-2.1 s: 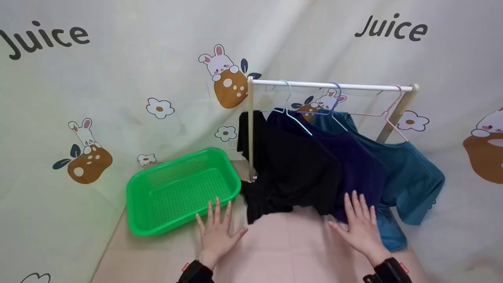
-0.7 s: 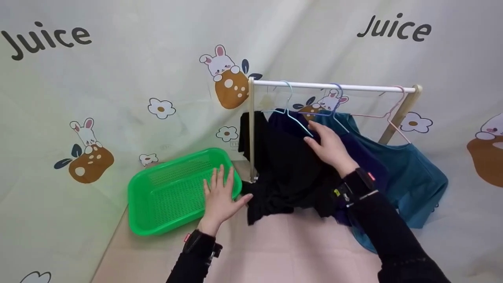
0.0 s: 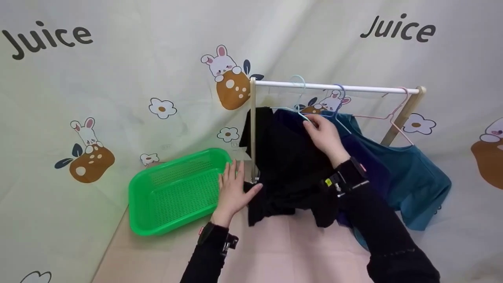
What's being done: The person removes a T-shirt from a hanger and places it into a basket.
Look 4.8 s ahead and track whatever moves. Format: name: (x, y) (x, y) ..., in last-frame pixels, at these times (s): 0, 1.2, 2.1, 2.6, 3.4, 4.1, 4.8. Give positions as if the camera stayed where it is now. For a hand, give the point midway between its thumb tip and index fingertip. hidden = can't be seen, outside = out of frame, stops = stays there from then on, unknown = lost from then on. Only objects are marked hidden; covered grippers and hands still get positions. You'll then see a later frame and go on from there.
black T-shirt: (289, 167) (301, 200) (298, 204) (297, 207) (288, 225) stops
light blue hanger: (298, 112) (312, 171) (330, 175) (328, 168) (317, 144) (325, 131) (308, 125)
right hand: (302, 121) (323, 176) (337, 181) (336, 175) (325, 145) (335, 128) (316, 121)

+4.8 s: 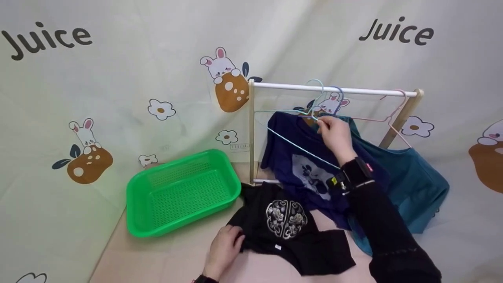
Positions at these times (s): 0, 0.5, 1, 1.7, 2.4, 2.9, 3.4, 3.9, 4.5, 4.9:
black T-shirt: (287, 230) (287, 230) (287, 230) (288, 236) (261, 217) (201, 163) (190, 187) (181, 194) stops
left hand: (240, 235) (267, 232) (271, 229) (267, 239) (235, 199) (174, 157) (166, 168) (189, 176) (209, 185) (222, 189)
right hand: (314, 123) (299, 128) (299, 129) (302, 157) (322, 166) (333, 160) (342, 151) (343, 137) (336, 127) (331, 121)

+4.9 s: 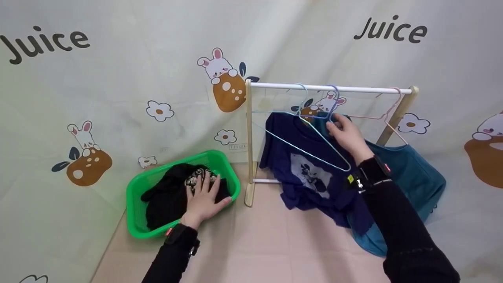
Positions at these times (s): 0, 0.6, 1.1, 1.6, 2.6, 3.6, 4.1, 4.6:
navy T-shirt: (321, 171) (322, 168) (325, 173) (326, 182) (321, 197) (304, 202) (302, 205) (299, 208)
dark blue hanger: (329, 119) (342, 116) (350, 131) (353, 155) (335, 191) (318, 195) (317, 188) (312, 177)
left hand: (222, 189) (232, 192) (234, 195) (236, 199) (250, 203) (247, 201) (248, 204) (254, 218)
right hand: (328, 120) (340, 114) (350, 131) (353, 156) (334, 192) (322, 196) (327, 188) (326, 179)

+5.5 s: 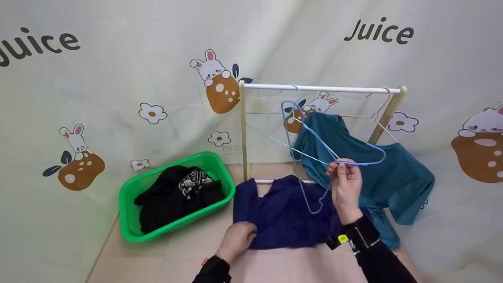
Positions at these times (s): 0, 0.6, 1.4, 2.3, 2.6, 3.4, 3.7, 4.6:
navy T-shirt: (292, 214) (294, 214) (294, 214) (295, 212) (297, 214) (279, 196) (236, 175) (189, 152)
dark blue hanger: (321, 160) (354, 149) (357, 144) (335, 128) (337, 130) stops
left hand: (252, 235) (257, 231) (262, 232) (258, 234) (254, 232) (233, 163) (199, 131) (157, 102)
right hand: (338, 164) (375, 153) (371, 139) (338, 117) (338, 122) (365, 137) (376, 141) (384, 147)

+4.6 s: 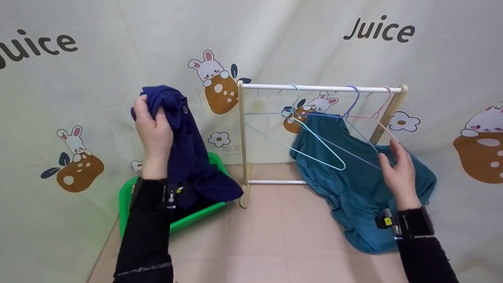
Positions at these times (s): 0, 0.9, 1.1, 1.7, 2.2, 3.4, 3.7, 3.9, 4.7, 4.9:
navy T-shirt: (187, 153) (196, 184) stops
teal T-shirt: (360, 178) (360, 178) (360, 178) (360, 178) (360, 178) (363, 188) (362, 193) (360, 198) (356, 211) (353, 213)
pink hanger: (376, 120) (376, 120) (376, 120) (376, 120) (373, 120) (380, 141) (376, 153) (372, 160) (376, 196) (362, 201)
left hand: (154, 103) (200, 198) (204, 198) (207, 203) (216, 205) (237, 208) unknown
right hand: (385, 148) (383, 148) (382, 144) (376, 128) (371, 126) (382, 142) (379, 155) (378, 162) (377, 199) (363, 204)

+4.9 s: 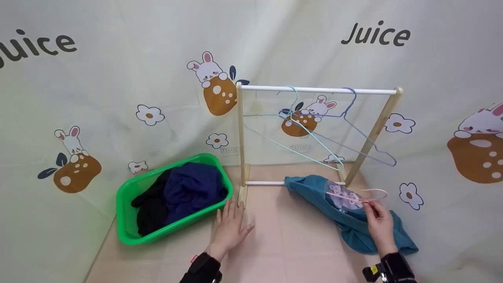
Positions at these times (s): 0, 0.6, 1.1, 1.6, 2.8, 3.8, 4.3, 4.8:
teal T-shirt: (350, 212) (319, 218) (315, 220) (306, 218) (302, 225) (287, 228) (282, 230) (282, 232)
pink hanger: (358, 201) (320, 215) (317, 210) (322, 194) (348, 159) (344, 135) (332, 123) (329, 123)
left hand: (245, 215) (269, 220) (256, 217) (242, 204) (242, 226) (209, 209) (218, 203) (256, 224)
right hand: (360, 205) (319, 216) (322, 211) (331, 197) (369, 167) (356, 128) (337, 111) (333, 111)

